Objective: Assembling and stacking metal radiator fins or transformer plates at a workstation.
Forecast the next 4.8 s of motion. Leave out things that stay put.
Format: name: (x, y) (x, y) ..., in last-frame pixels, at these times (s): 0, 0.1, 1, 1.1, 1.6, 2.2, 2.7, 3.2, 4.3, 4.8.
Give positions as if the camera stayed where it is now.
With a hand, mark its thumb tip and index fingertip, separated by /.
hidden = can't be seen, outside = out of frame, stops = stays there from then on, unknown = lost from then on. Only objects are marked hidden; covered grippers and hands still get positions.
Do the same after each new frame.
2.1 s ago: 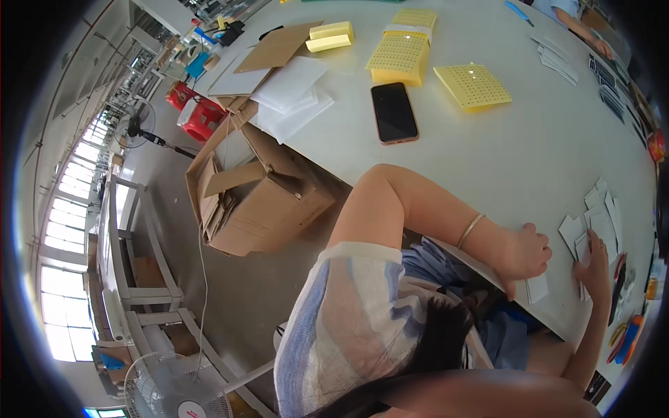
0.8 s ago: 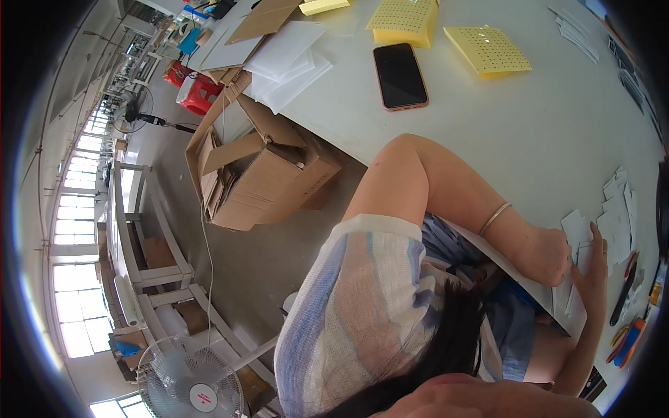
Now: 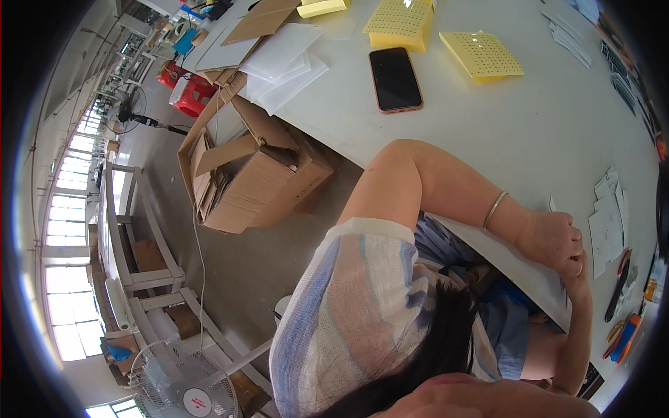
stack of thin black-and-white panels: (553, 206) (551, 206) (553, 205) (552, 200) (558, 197) (554, 206) (550, 224) (543, 206) (545, 214) (551, 230)
bunch of thin white-backed panels: (603, 232) (603, 232) (603, 232) (603, 232) (603, 232) (603, 232) (604, 204) (612, 201) (573, 225) (569, 229)
left hand: (562, 264)/(566, 261) (561, 264)/(564, 260) (544, 201)/(553, 183) (538, 194)/(548, 174) (557, 184)/(568, 164) (544, 204)/(554, 198) (541, 218)/(552, 214) (533, 201)/(546, 198) (543, 200)/(555, 198) (542, 206)/(558, 212)
right hand: (560, 261)/(561, 244) (559, 265)/(560, 248) (552, 222)/(560, 197) (556, 220)/(560, 201) (561, 215)/(567, 197) (585, 231)/(613, 204) (594, 226)/(615, 214) (585, 213)/(598, 207) (565, 206)/(554, 211) (557, 221)/(553, 229)

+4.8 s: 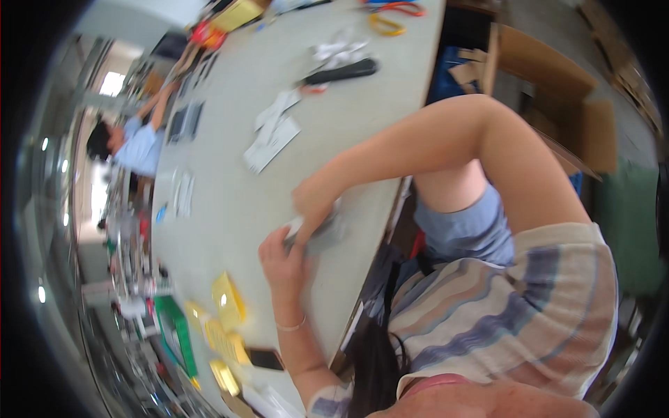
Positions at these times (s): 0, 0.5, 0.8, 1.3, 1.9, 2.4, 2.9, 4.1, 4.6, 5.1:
stack of thin black-and-white panels: (319, 231) (303, 222) (299, 226) (302, 211) (306, 204) (307, 203) (308, 203) (313, 212) (313, 208) (313, 207)
bunch of thin white-backed panels: (303, 225) (276, 224) hidden hidden hidden hidden hidden hidden hidden hidden
small bunch of thin white-backed panels: (271, 141) (271, 141) (271, 141) (266, 147) (260, 143) (265, 148) (267, 149) (310, 191) hidden hidden
single thin white-backed panel: (275, 109) (275, 109) (275, 109) (275, 109) (275, 109) (275, 109) (275, 109) (275, 109) (274, 117) (277, 139)
left hand: (304, 250)/(299, 237) (304, 240)/(288, 231) (303, 236)/(275, 224) (308, 228)/(276, 217) (313, 219)/(279, 211) (314, 219)/(283, 211) (317, 220)/(287, 213) (320, 228)/(268, 200) (321, 228)/(286, 204) (320, 227)/(285, 204)
right hand: (302, 247)/(321, 217) (269, 192)/(284, 199) (269, 205)/(274, 215) (296, 142)/(268, 125) (280, 140)/(258, 131) (283, 143)/(258, 139) (287, 147)/(262, 135) (285, 211)/(280, 207) (291, 123)/(269, 121) (284, 145)/(280, 137)

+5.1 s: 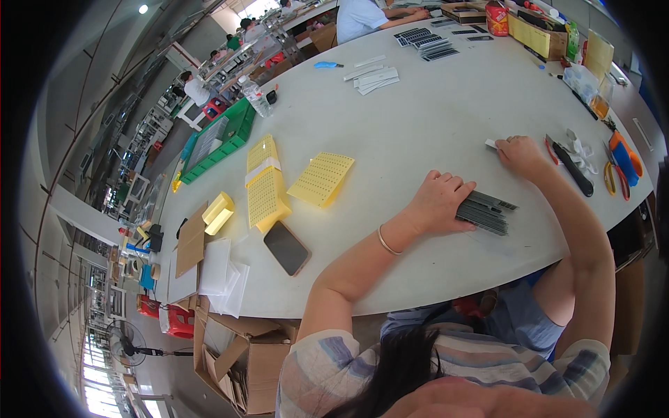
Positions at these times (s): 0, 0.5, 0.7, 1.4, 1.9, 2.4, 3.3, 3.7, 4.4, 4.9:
stack of thin black-and-white panels: (484, 212) (481, 202) (482, 203) (462, 181) (447, 184) (453, 179) (449, 188) (444, 200) (436, 217) (436, 219)
single thin white-backed panel: (502, 145) (486, 187) (486, 189) hidden hidden hidden hidden hidden hidden hidden
left hand: (468, 227)/(473, 186) (471, 218)/(468, 170) (467, 222)/(467, 177) (453, 202)/(441, 166) (439, 203)/(415, 159) (448, 200)/(429, 152) (437, 209)/(436, 165) (427, 215)/(439, 175) (413, 216)/(436, 198) (410, 219)/(434, 202)
right hand: (498, 154)/(500, 147) (480, 177)/(476, 179) (479, 182)/(476, 186) (476, 149)/(464, 145) (469, 151)/(459, 149) (471, 147)/(462, 141) (465, 165)/(459, 156) (456, 175)/(452, 172) (440, 215)/(441, 191) (443, 217)/(440, 192)

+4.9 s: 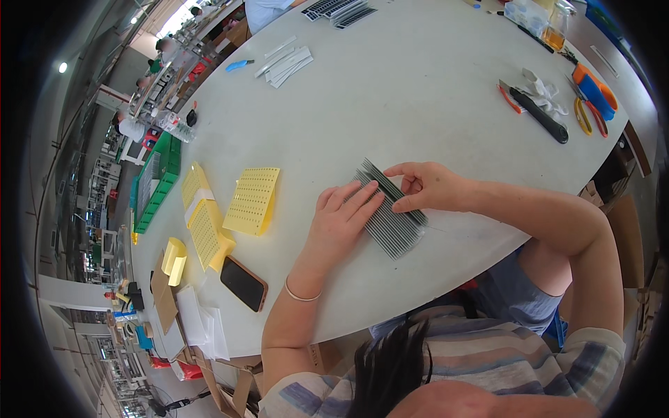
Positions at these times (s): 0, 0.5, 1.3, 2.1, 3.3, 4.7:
right hand: (395, 210)/(386, 177) (400, 197)/(389, 180) (398, 214)/(391, 184) (392, 221)/(391, 187) stops

